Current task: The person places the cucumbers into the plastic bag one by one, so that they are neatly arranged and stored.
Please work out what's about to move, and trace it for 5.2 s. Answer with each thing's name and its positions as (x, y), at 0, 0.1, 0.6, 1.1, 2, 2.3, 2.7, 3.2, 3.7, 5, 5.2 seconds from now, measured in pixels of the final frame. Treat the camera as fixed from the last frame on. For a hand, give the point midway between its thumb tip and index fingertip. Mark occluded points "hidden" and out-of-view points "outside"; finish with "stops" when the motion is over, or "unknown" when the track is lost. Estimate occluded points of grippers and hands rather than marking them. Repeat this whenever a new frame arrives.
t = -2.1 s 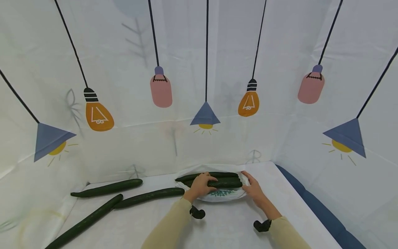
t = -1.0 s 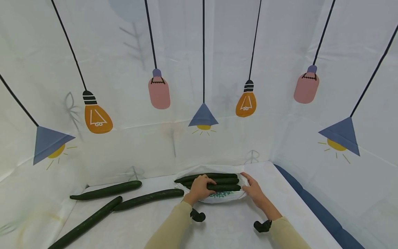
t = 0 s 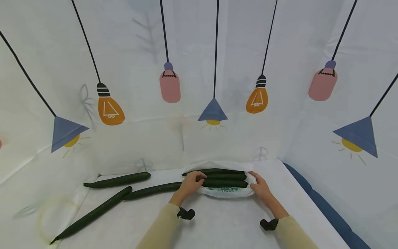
long dark green cucumber: (94, 215) (94, 215) (94, 215) (94, 215) (94, 212) (94, 212) (94, 212) (94, 211) (96, 201) (158, 167) (164, 167)
left hand: (205, 181) (201, 182) (174, 188) (141, 201) (100, 209) (101, 209) (106, 207) (107, 207) (110, 198) (170, 168) (177, 168)
right hand: (253, 181) (253, 182) (253, 182) (252, 182) (252, 179) (249, 177) (249, 175) (248, 176) (248, 176) (251, 171) (252, 172)

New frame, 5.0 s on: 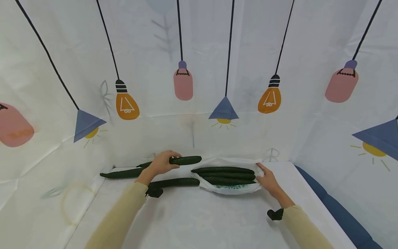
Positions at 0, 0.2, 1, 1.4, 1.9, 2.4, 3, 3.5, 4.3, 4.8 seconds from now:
long dark green cucumber: (169, 162) (175, 162) (196, 162) (206, 165) (216, 167) (223, 169) (224, 171) stops
left hand: (180, 164) (186, 164) (206, 165) (216, 168) (226, 171) (234, 172) (236, 174) (237, 174) (221, 172) (206, 171)
right hand: (260, 171) (261, 172) (261, 173) (261, 173) (261, 174) (261, 175) (261, 176) (262, 178) stops

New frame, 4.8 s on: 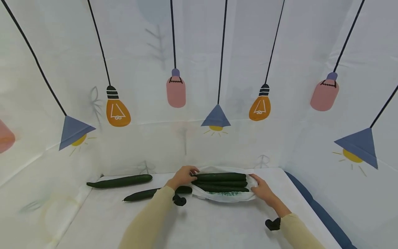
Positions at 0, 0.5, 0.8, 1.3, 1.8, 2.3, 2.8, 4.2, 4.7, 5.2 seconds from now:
long dark green cucumber: (156, 192) (156, 192) (156, 192) (158, 191) (158, 193) (158, 195) (158, 194) (182, 180) (193, 179) (203, 179)
left hand: (198, 178) (179, 179) (171, 184) (166, 190) (168, 192) (169, 197) (170, 194) (192, 181) (203, 179) (212, 179)

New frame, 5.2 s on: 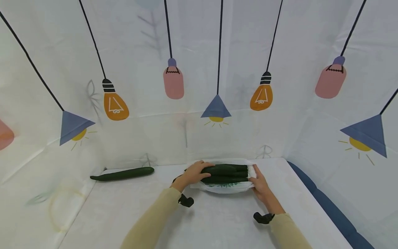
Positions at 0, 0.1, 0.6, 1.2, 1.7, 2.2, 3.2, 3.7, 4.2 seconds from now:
long dark green cucumber: (203, 172) (205, 171) (212, 172) (216, 173) stops
left hand: (213, 172) (215, 172) (222, 173) (227, 175) (227, 175) (226, 176) (222, 172) (202, 170) (180, 172)

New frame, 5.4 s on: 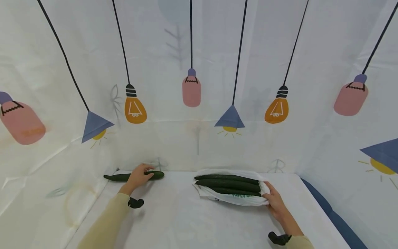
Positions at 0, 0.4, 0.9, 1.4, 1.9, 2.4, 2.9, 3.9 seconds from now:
long dark green cucumber: (134, 177) (134, 177) (134, 176) (133, 181) (141, 179) (159, 174) (183, 172) (211, 172)
left hand: (153, 173) (147, 172) (142, 177) (145, 179) (153, 176) (172, 173) (196, 173) (224, 175)
right hand: (267, 190) (266, 191) (266, 192) (266, 192) (267, 191) (267, 186) (266, 182) (266, 182)

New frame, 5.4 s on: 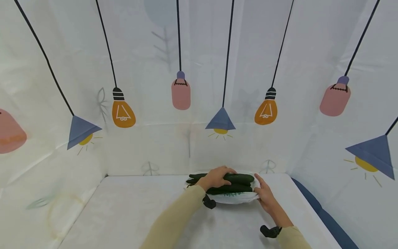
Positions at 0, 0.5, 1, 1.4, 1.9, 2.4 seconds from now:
left hand: (236, 182) (237, 183) (236, 183) (231, 182) (214, 181) (186, 183)

